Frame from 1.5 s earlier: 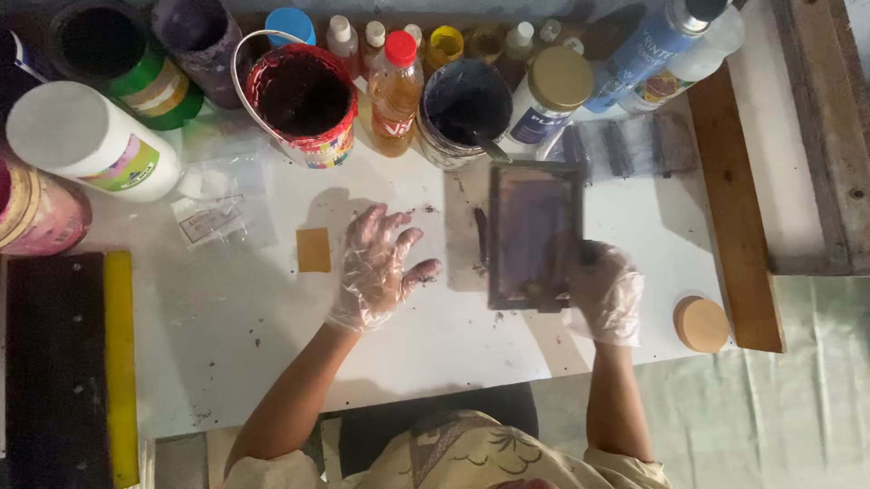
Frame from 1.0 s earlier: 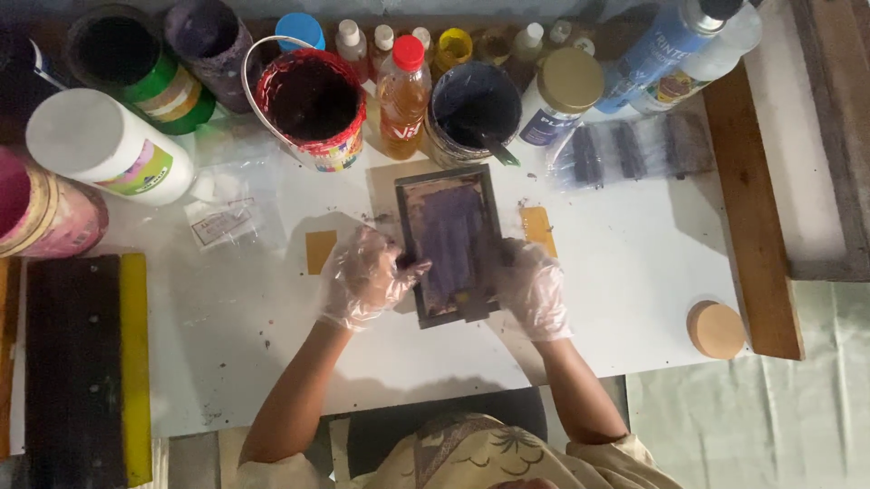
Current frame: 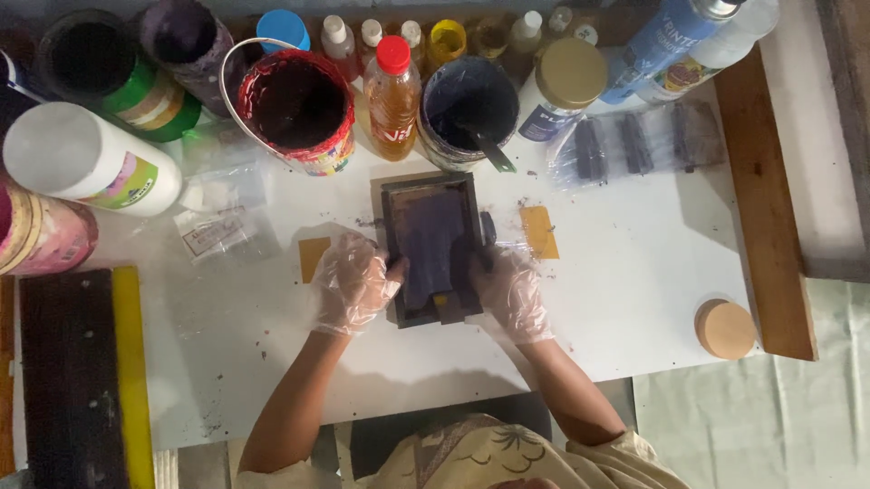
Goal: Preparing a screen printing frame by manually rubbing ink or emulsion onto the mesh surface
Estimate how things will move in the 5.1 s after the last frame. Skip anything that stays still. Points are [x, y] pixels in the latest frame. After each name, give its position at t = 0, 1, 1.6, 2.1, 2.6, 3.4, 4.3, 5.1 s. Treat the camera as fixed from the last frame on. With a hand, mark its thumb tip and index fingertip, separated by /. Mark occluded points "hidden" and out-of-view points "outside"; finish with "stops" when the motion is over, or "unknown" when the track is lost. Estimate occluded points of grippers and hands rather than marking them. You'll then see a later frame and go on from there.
small dark ink scraper: [449, 310] [437, 312] [437, 291] [431, 293] [434, 283] [419, 242] [419, 216] [430, 241]
left hand: [412, 267]/[373, 273] [421, 303]/[388, 257] [419, 329]/[379, 235] [415, 322]/[386, 234] [423, 322]/[386, 234] [417, 296]/[388, 227] [420, 313]/[387, 231] [425, 308]/[388, 229]
right hand: [474, 259]/[480, 261] [456, 308]/[473, 283] [459, 302]/[451, 287] [445, 300]/[443, 290] [455, 292]/[448, 284] [434, 247]/[436, 234] [438, 229]/[446, 216] [458, 261]/[452, 253]

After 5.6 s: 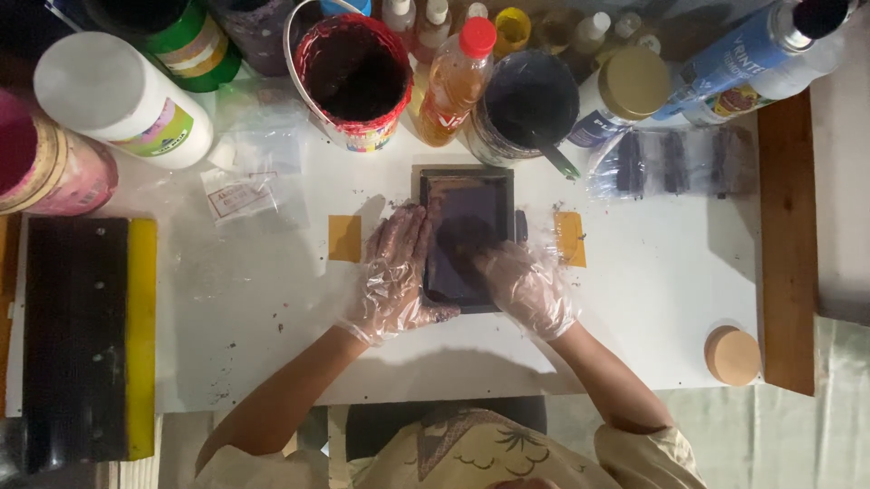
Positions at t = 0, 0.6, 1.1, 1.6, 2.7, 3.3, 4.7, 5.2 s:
small dark ink scraper: [470, 253] [480, 286] [479, 228] [471, 233] [475, 286] [468, 298] [473, 304] [478, 305]
left hand: [440, 257]/[439, 217] [454, 311]/[432, 221] [451, 307]/[431, 220] [454, 315]/[427, 220] [451, 310]/[430, 222] [456, 314]/[430, 221] [450, 314]/[429, 221] [416, 273]/[401, 205]
right hand: [487, 265]/[475, 255] [474, 288]/[481, 289] [490, 238]/[488, 229] [486, 248]/[473, 233] [479, 307]/[485, 281] [471, 332]/[485, 292] [459, 334]/[464, 317] [513, 252]/[510, 256]

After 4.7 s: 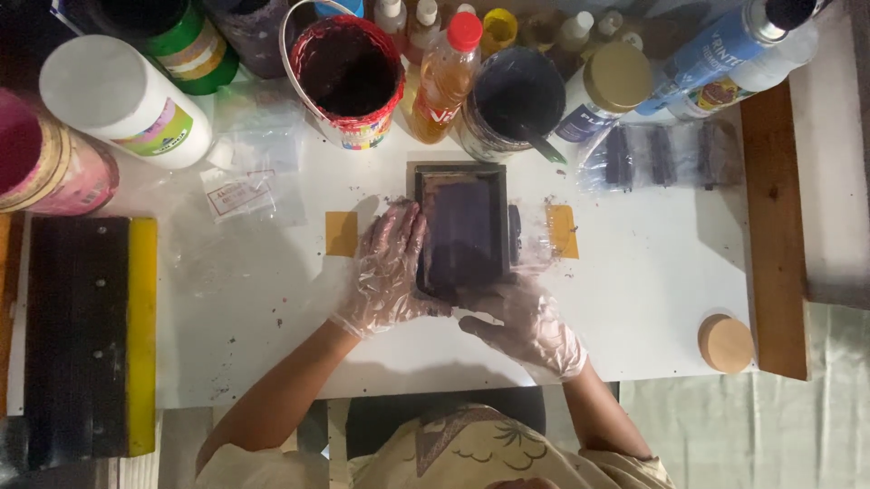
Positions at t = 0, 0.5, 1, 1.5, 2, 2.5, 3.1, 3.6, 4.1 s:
small dark screen printing frame: [462, 234] [462, 234] [462, 234] [462, 234] [460, 235] [466, 240] [538, 239] [434, 253] [399, 249]
left hand: [447, 307]/[425, 215] [413, 264]/[397, 199] [414, 265]/[415, 223] [413, 270]/[414, 239] [406, 260]/[410, 246] [399, 269]/[409, 250] [402, 263]/[413, 244] [379, 259]/[347, 270] [366, 254]/[338, 240]
right hand: [456, 323]/[461, 306] [506, 242]/[503, 247] [490, 243]/[504, 238] [487, 244]/[505, 247] [493, 247]/[507, 239] [499, 249]/[512, 243] [564, 251]/[575, 248] [462, 260]/[475, 260] [437, 265]/[449, 254]

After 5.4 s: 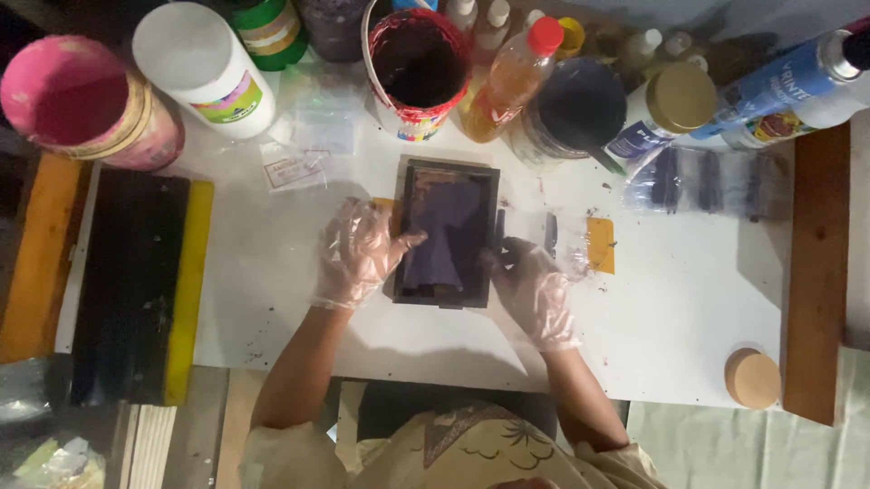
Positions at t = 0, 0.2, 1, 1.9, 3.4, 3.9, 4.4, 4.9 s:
small dark ink scraper: [450, 297] [450, 297] [465, 254] [456, 240] [445, 265] [440, 256] [439, 251] [432, 246]
left hand: [422, 243]/[390, 210] [431, 297]/[419, 190] [416, 255]/[414, 203] [431, 305]/[412, 206] [422, 250]/[412, 198] [429, 310]/[409, 204] [417, 268]/[415, 200] [414, 257]/[418, 198]
right hand: [492, 256]/[501, 254] [430, 303]/[455, 275] [458, 260]/[459, 246] [462, 250]/[459, 241] [431, 271]/[435, 266] [425, 259]/[430, 253] [432, 251]/[442, 243] [425, 243]/[440, 237]

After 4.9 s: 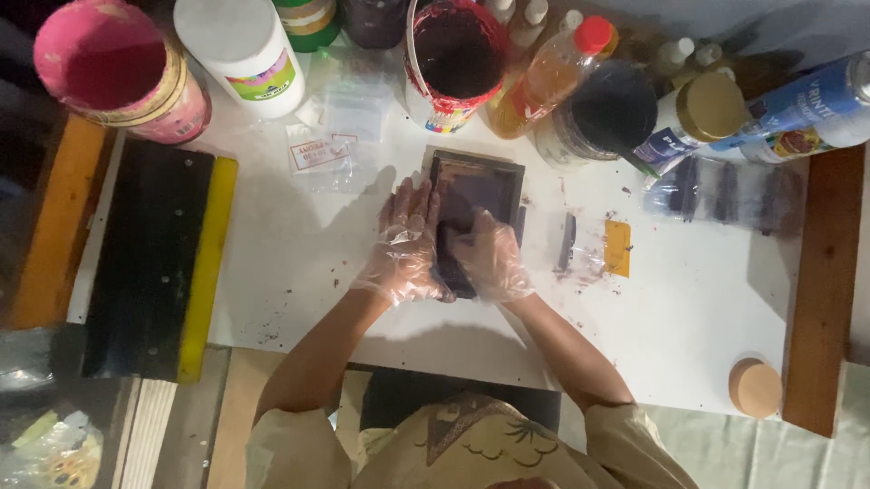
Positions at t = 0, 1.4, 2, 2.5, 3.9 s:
small dark ink scraper: [451, 238] [485, 229] [482, 249] [481, 208] [497, 207]
left hand: [437, 246]/[448, 186] [445, 269]/[443, 188] [450, 278]/[442, 187] [453, 285]/[443, 186] [450, 293]/[441, 187]
right hand: [448, 233]/[462, 229] [478, 228]/[491, 220] [476, 252]/[486, 246] [478, 210]/[487, 202] [480, 210]/[493, 205]

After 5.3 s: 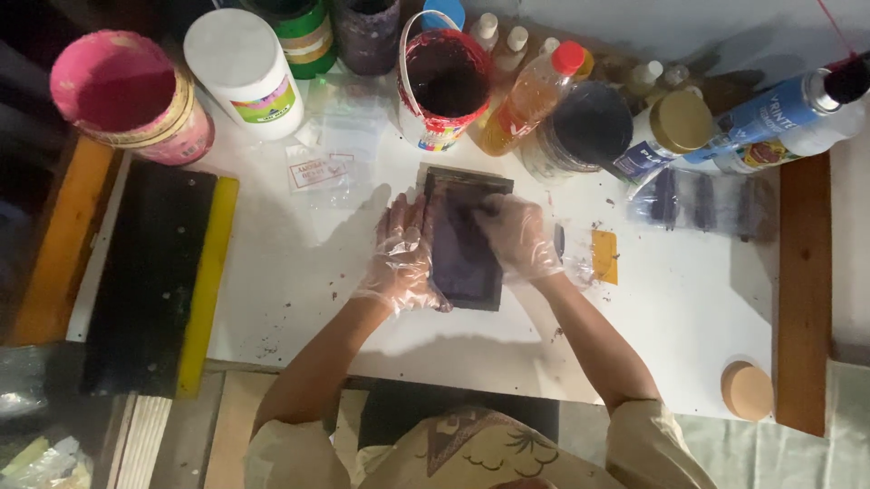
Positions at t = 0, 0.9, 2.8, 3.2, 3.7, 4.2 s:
small dark ink scraper: [478, 212] [473, 272] [458, 299] [461, 298] [465, 300] [471, 297]
left hand: [437, 252]/[435, 199] [423, 236]/[443, 199] [418, 229]/[435, 208] [427, 229]/[444, 207] [440, 244]/[458, 203] [443, 233]/[418, 215]
right hand: [470, 212]/[475, 204] [476, 291]/[475, 281] [488, 302]/[476, 299] [460, 311]/[467, 298] [471, 314]/[471, 299] [634, 244]/[601, 238]

